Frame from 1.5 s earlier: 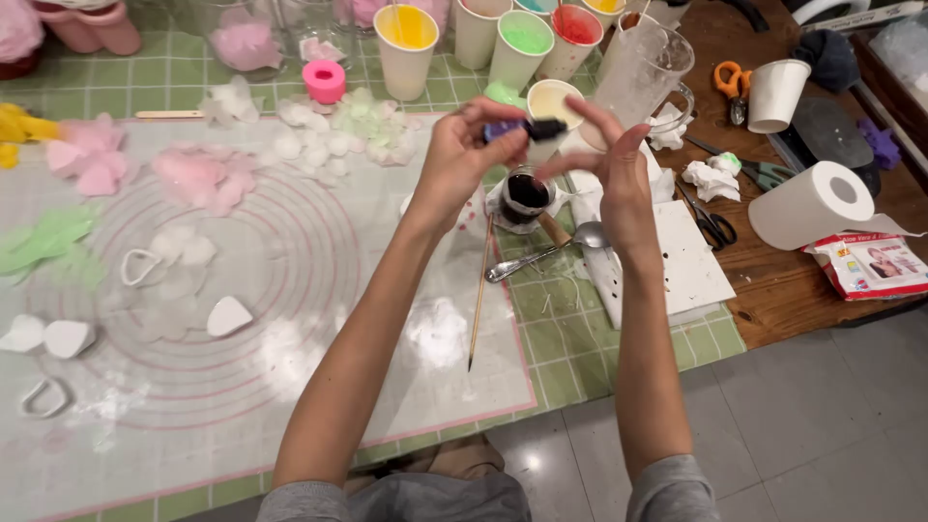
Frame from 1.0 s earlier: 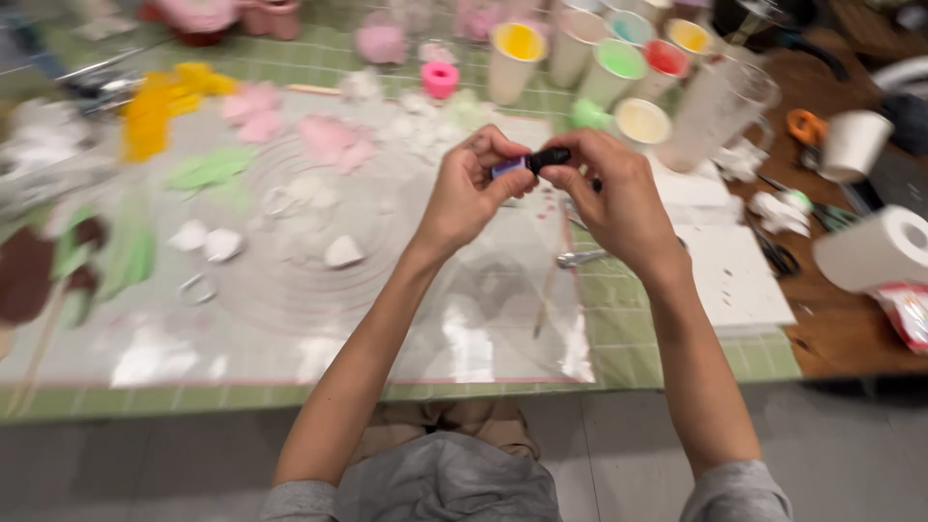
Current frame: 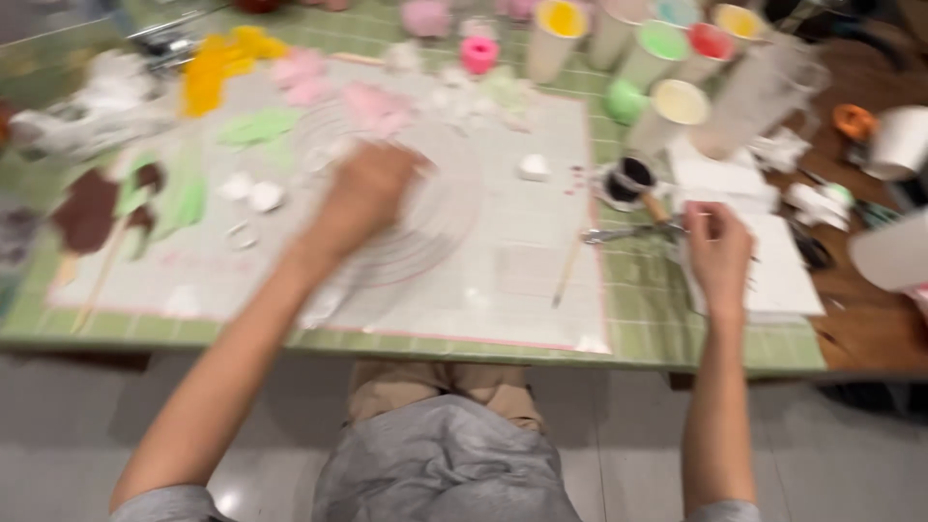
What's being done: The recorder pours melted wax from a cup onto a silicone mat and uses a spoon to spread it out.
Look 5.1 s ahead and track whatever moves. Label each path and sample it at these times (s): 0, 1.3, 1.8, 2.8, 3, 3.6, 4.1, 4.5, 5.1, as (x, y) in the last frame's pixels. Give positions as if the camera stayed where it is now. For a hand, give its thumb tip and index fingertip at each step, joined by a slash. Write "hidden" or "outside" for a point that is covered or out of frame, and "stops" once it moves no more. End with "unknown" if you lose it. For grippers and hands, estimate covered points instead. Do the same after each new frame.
thin wooden stirring stick: (567, 270) (645, 134) (646, 130) (650, 124) (659, 117) (678, 86) (682, 83) (673, 105) (666, 112)
left hand: (403, 180)/(419, 168) (655, 136)/(645, 140) (656, 137)/(644, 144) (655, 129)/(647, 136) (663, 129)/(654, 137) (680, 95)/(673, 97) (689, 88)/(683, 89) (673, 119)/(662, 125) (669, 127)/(656, 134)
right hand: (693, 208)/(693, 213) (642, 214)/(652, 213) (639, 214)/(649, 214) stops

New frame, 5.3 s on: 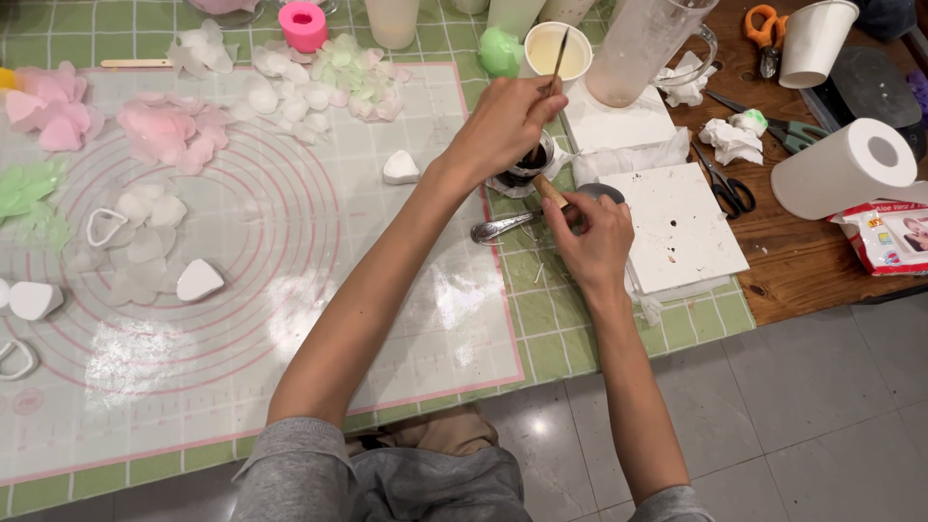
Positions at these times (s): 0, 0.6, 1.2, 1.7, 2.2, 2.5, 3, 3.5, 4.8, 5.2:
thin wooden stirring stick: (554, 78) (538, 81) (544, 82) (547, 82) (553, 77) (510, 90) (430, 87) (430, 82) (442, 58) (442, 56)
left hand: (561, 97)/(551, 107) (545, 93)/(540, 99) (549, 95)/(543, 98) (554, 102)/(547, 107) (559, 99)/(550, 106) (522, 67)/(521, 86) (437, 42)/(433, 57) (440, 53)/(432, 70) (455, 63)/(449, 69) (454, 62)/(447, 66)

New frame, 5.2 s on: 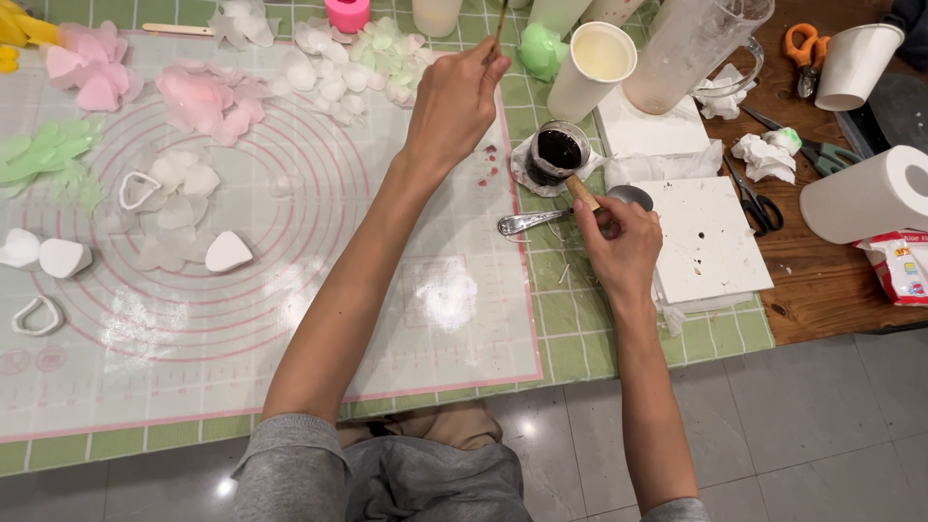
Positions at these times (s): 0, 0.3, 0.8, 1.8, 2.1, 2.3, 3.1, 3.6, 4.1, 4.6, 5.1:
thin wooden stirring stick: (493, 49) (486, 26) (645, 97) (573, 91) (571, 84) (567, 85) (558, 88) (568, 92) (581, 98) (594, 93) (598, 95)
left hand: (505, 56)/(495, 60) (508, 19)/(502, 29) (613, 137)/(641, 113) (558, 115)/(558, 112) (556, 110)/(562, 111) (559, 113)/(561, 114) (552, 112)/(553, 114) (564, 116)/(565, 118) (574, 128)/(573, 129) (576, 119)/(577, 123) (572, 120)/(575, 121)

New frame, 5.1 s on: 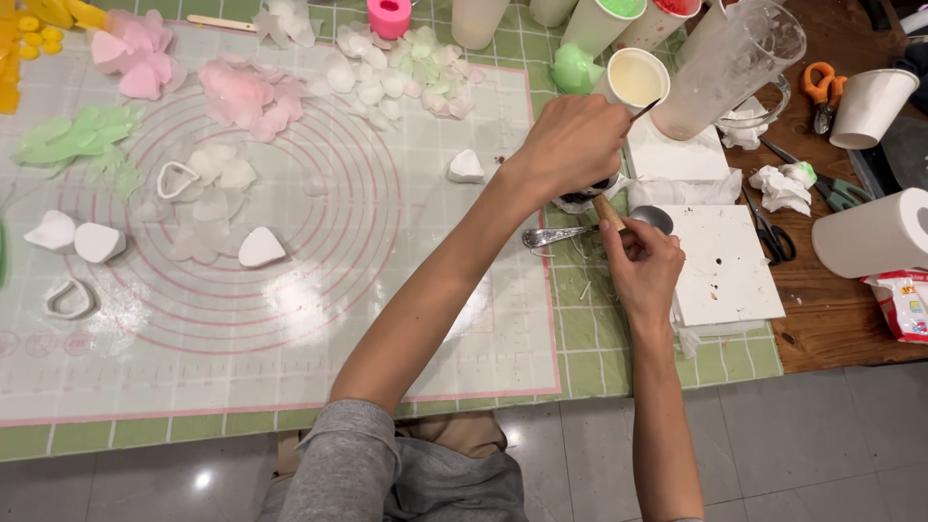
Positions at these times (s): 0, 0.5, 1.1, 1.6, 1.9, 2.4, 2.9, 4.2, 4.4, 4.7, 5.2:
left hand: (605, 140)/(607, 142) (606, 138)/(603, 139) (607, 151)/(615, 145) (603, 148)/(607, 153) (602, 152)/(607, 156) (601, 144)/(599, 145) (609, 157)/(614, 153) (600, 147)/(602, 145) (615, 156)/(615, 156) stops

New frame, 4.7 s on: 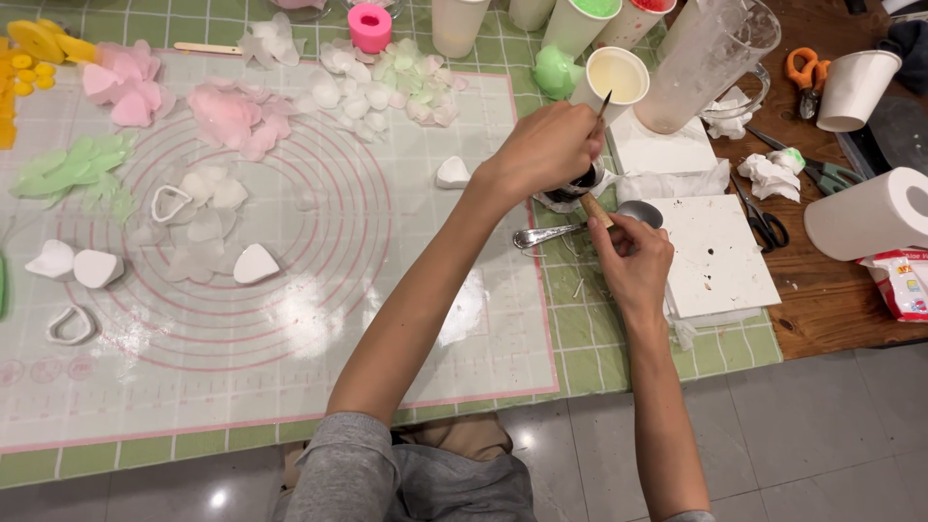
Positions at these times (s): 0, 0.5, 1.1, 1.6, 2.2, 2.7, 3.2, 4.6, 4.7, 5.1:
thin wooden stirring stick: (597, 120) (605, 121) (611, 127) (608, 103) (569, 90) (567, 94) (533, 114) (544, 172) (528, 197) (465, 292)
left hand: (586, 146)/(583, 149) (587, 153)/(587, 154) (593, 160)/(593, 161) (616, 122)/(606, 129) (582, 101)/(568, 111) (581, 67)/(576, 92) (553, 86)/(538, 114) (541, 189)/(545, 186) (512, 226)/(526, 224) (472, 277)/(487, 261)

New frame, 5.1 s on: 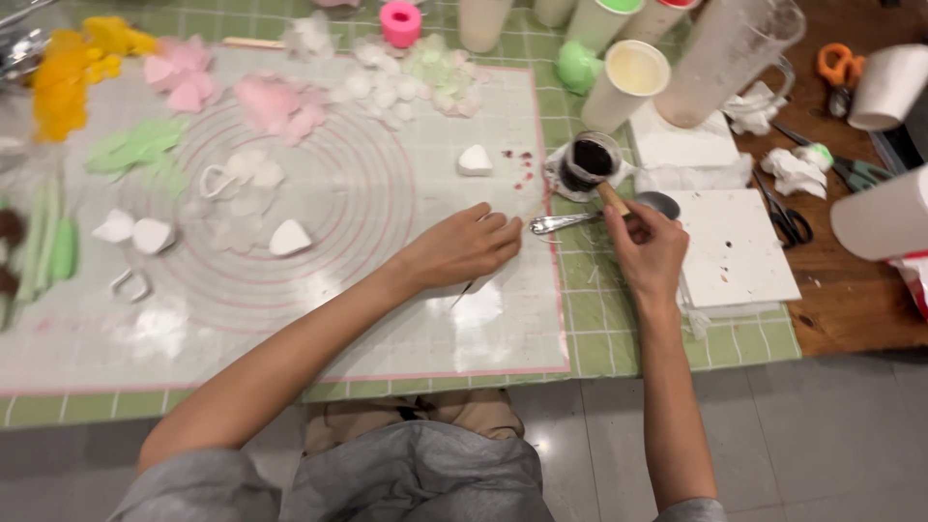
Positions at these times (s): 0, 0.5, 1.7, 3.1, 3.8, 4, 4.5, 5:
thin wooden stirring stick: (486, 271) (504, 235) stops
bunch of translucent white wax petals: (248, 194) (248, 194) (248, 194) (242, 199) (268, 175) (273, 171) (267, 181) (244, 188)
left hand: (493, 251)/(508, 237) (310, 255)/(324, 226) (224, 270)/(218, 242) (153, 240)/(128, 200) (244, 182)/(257, 141) (248, 187)/(256, 142) (242, 209)/(260, 162) (232, 220)/(249, 160)
right hand: (610, 210)/(626, 201) (653, 211)/(652, 204) (320, 178)/(316, 166) (250, 241)/(246, 216) (262, 192)/(281, 186) (270, 184)/(288, 145) (267, 223)/(262, 153) (258, 214)/(256, 168)

